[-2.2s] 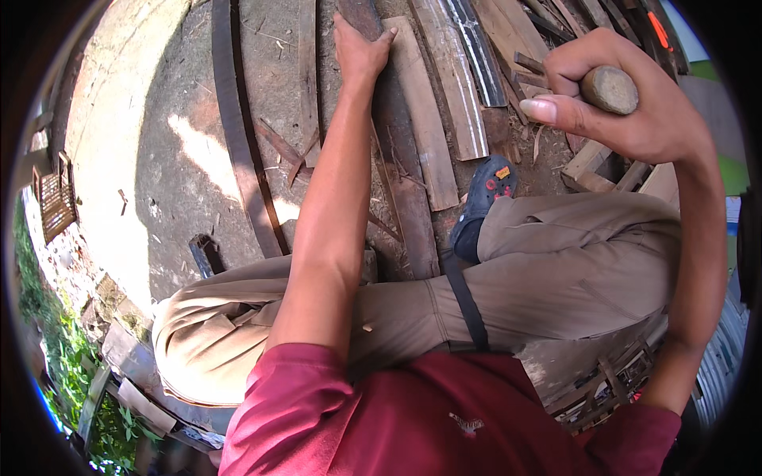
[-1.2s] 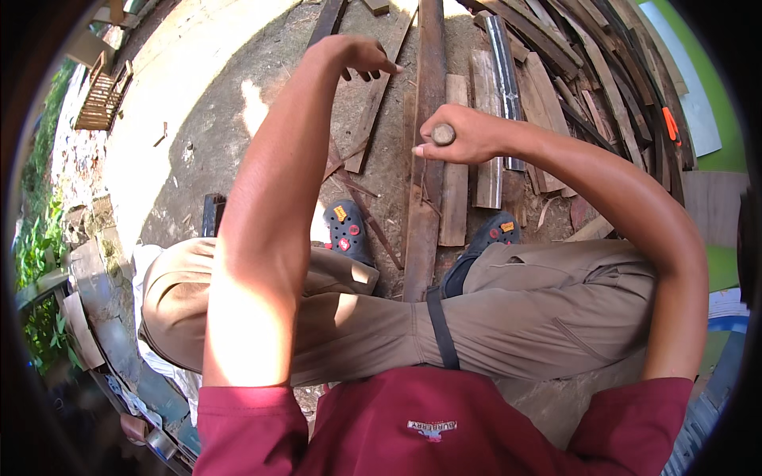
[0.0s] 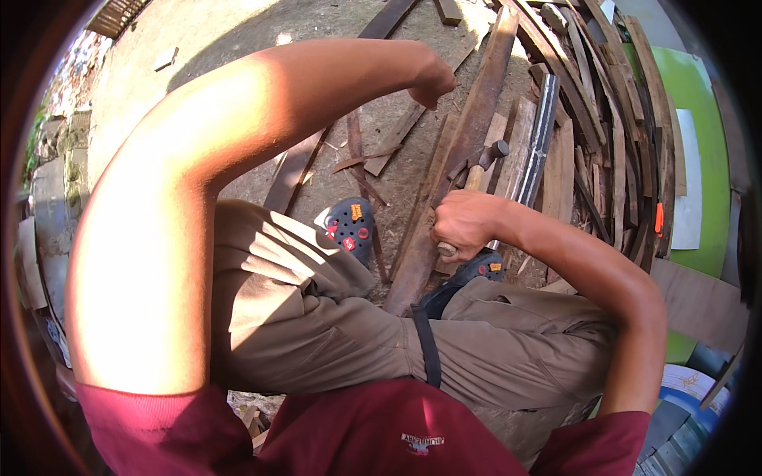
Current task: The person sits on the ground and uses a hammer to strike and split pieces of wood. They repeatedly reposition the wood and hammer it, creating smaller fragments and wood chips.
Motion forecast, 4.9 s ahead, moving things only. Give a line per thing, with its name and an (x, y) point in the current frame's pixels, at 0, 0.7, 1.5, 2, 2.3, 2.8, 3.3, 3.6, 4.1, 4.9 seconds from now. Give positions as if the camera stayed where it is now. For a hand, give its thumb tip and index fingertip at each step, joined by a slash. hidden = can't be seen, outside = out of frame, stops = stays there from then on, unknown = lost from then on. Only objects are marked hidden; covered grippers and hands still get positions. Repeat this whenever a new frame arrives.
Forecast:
claw hammer with wooden handle: (475, 178) (475, 176) (474, 170) (490, 150) (470, 174) (472, 163) (458, 195) (454, 218) (520, 170) (564, 191)
left hand: (430, 112)/(434, 91) (471, 160)/(490, 130) (488, 160)/(480, 146) (466, 143)/(468, 130) (452, 125)/(455, 112) (435, 123)/(431, 108) (433, 116)/(427, 100) (442, 109)/(436, 93) (424, 136)/(416, 121) (557, 190)/(583, 153)
right hand: (448, 252)/(454, 236) (446, 253)/(450, 239) (451, 252)/(458, 242) (480, 172)/(496, 173) (452, 250)/(461, 243) (482, 172)/(503, 173) (442, 283)/(452, 271) (445, 253)/(462, 251) (494, 149)/(508, 164) (538, 212)/(541, 206)

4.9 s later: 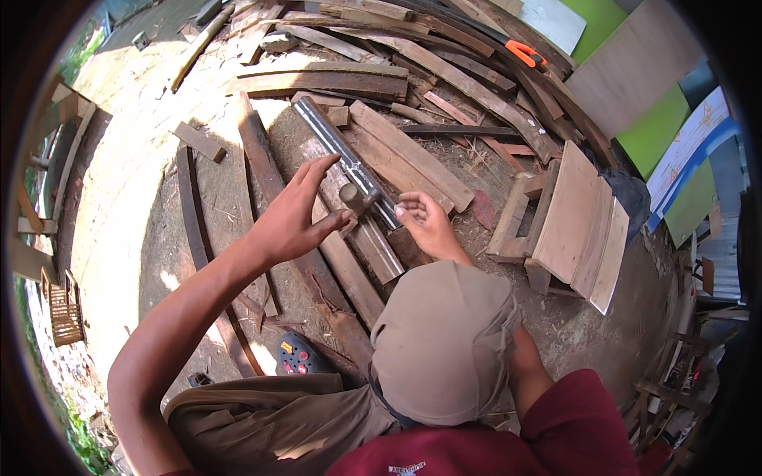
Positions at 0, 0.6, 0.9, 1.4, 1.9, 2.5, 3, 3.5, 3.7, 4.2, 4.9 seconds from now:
claw hammer with wooden handle: (355, 205) (363, 202) (357, 207) (381, 262) stops
machete with wooden handle: (375, 100) (375, 100) (375, 100) (375, 102) (371, 94) (396, 218) (387, 241) (391, 236) (400, 235) (384, 239) (385, 244)
left hand: (347, 214)/(335, 155) (350, 215)/(357, 188) (343, 223)/(355, 192) (299, 226)/(297, 192) (254, 249)/(254, 229) (297, 303)/(283, 267) (289, 293)/(274, 268) (294, 296)/(280, 272) stops
right hand: (399, 210)/(402, 199) (448, 201)/(470, 184) (442, 200)/(462, 191) (404, 120)/(414, 107) (422, 120)/(435, 97) (455, 238)/(464, 222) (458, 216)/(461, 201) (456, 199)/(452, 191) (459, 212)/(457, 200) (446, 214)/(440, 203) (435, 237)/(425, 218)

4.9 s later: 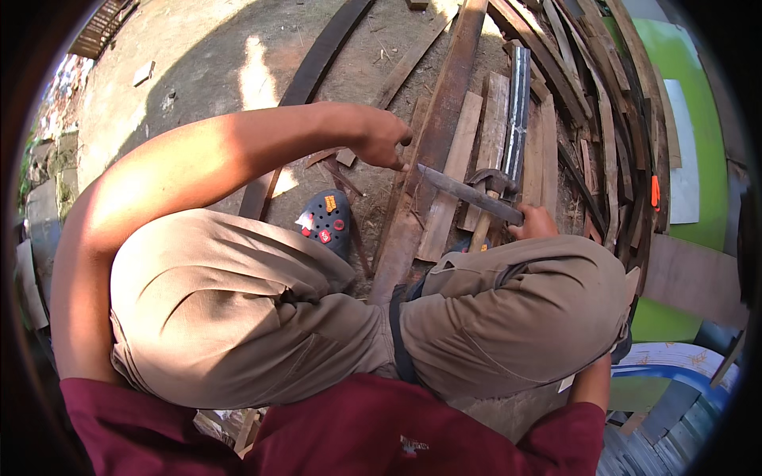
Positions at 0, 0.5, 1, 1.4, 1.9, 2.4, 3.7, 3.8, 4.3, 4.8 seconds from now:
claw hammer with wooden handle: (486, 214) (486, 214) (486, 214) (486, 214) (486, 214) (486, 214) (505, 177) (489, 162) (450, 154) (425, 178)
machete with wooden handle: (482, 200) (480, 203) (464, 188) (462, 189) (463, 186) (485, 162) (568, 189) stops
right hand: (513, 231)/(517, 212) (515, 234)/(523, 221) (494, 211)/(498, 197) (489, 209)/(496, 194) (494, 204)/(502, 191) (509, 198)/(521, 189) (507, 203)/(506, 195) (504, 192)/(502, 179) (447, 185)/(456, 142) (442, 212)/(434, 174)

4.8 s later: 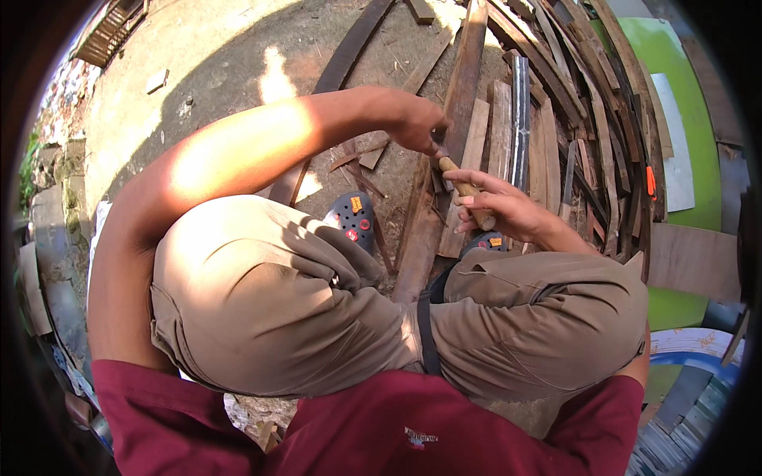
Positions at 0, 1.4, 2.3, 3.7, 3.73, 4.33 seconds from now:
claw hammer with wooden handle: (452, 174) (482, 152) (481, 139) (481, 153) (483, 152) (488, 127)
left hand: (444, 161)/(447, 140) (456, 125)/(465, 139) (454, 126)/(477, 152) (451, 135)/(463, 162) (459, 138)/(467, 162) (489, 140)/(478, 160)
right hand: (469, 203)/(457, 172) (474, 137)/(472, 156) (495, 188)/(493, 154) (480, 142)/(476, 158) (480, 142)/(478, 157) (504, 110)/(497, 134)

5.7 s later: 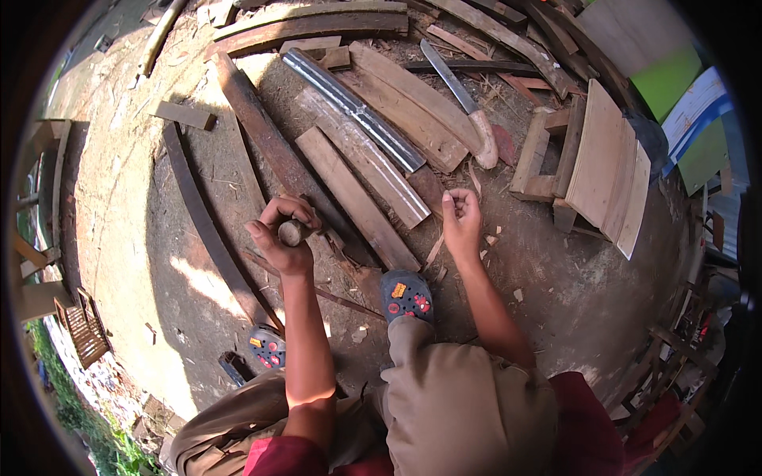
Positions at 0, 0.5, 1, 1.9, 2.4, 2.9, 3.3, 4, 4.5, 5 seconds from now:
claw hammer with wooden handle: (302, 226) (312, 218) (301, 223) (314, 237) (307, 246) (304, 255) (305, 248) (303, 233) (303, 238) (312, 248)
small square wooden block: (336, 57) (336, 57) (334, 59) (346, 200) (330, 185) (310, 194) (308, 199) (304, 202) stops
left hand: (239, 228)/(304, 220) (296, 180)/(316, 208) (240, 268)/(300, 228) (277, 281)/(321, 266) (281, 305)/(322, 297) (297, 322)/(332, 311) (308, 305)/(339, 300) (321, 281)/(340, 297) (320, 271)/(341, 285) (304, 210)/(291, 189)
right hand: (445, 195)/(448, 195) (470, 126)/(490, 114) (349, 70)/(345, 43) (337, 217)/(358, 186) (328, 191)/(329, 171) (321, 192)/(310, 174) (324, 196)/(312, 180) (308, 274)/(317, 266) (307, 270)/(312, 259) (339, 269)/(351, 262)

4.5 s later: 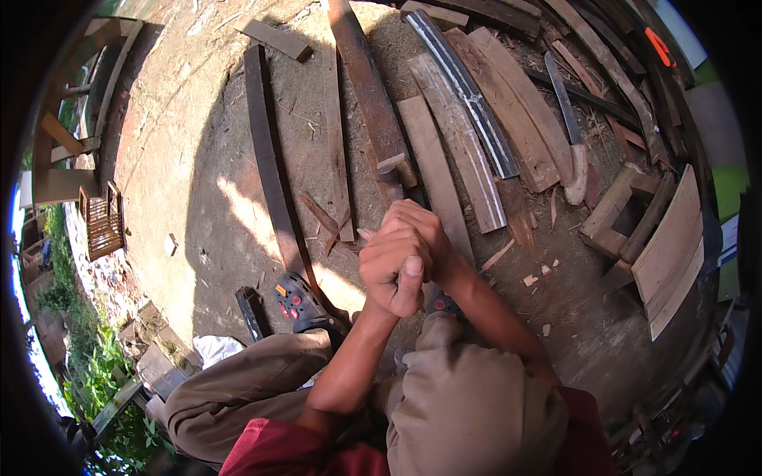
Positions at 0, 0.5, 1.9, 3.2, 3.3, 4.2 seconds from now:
claw hammer with wooden handle: (396, 208) (401, 222) (396, 248) (392, 208) (395, 211) (396, 203)
small square wooden block: (399, 168) (394, 168) (399, 186) (400, 180) stops
left hand: (419, 259)/(421, 273) (390, 172)/(383, 146) (392, 203)/(388, 163) (404, 218)/(429, 239) (414, 215)/(432, 237) (430, 213)/(438, 228)
right hand: (382, 240)/(391, 231) (426, 257)/(435, 250) (393, 338)/(410, 321) (377, 272)/(399, 276) (385, 277)/(409, 276) (415, 254)/(426, 269)

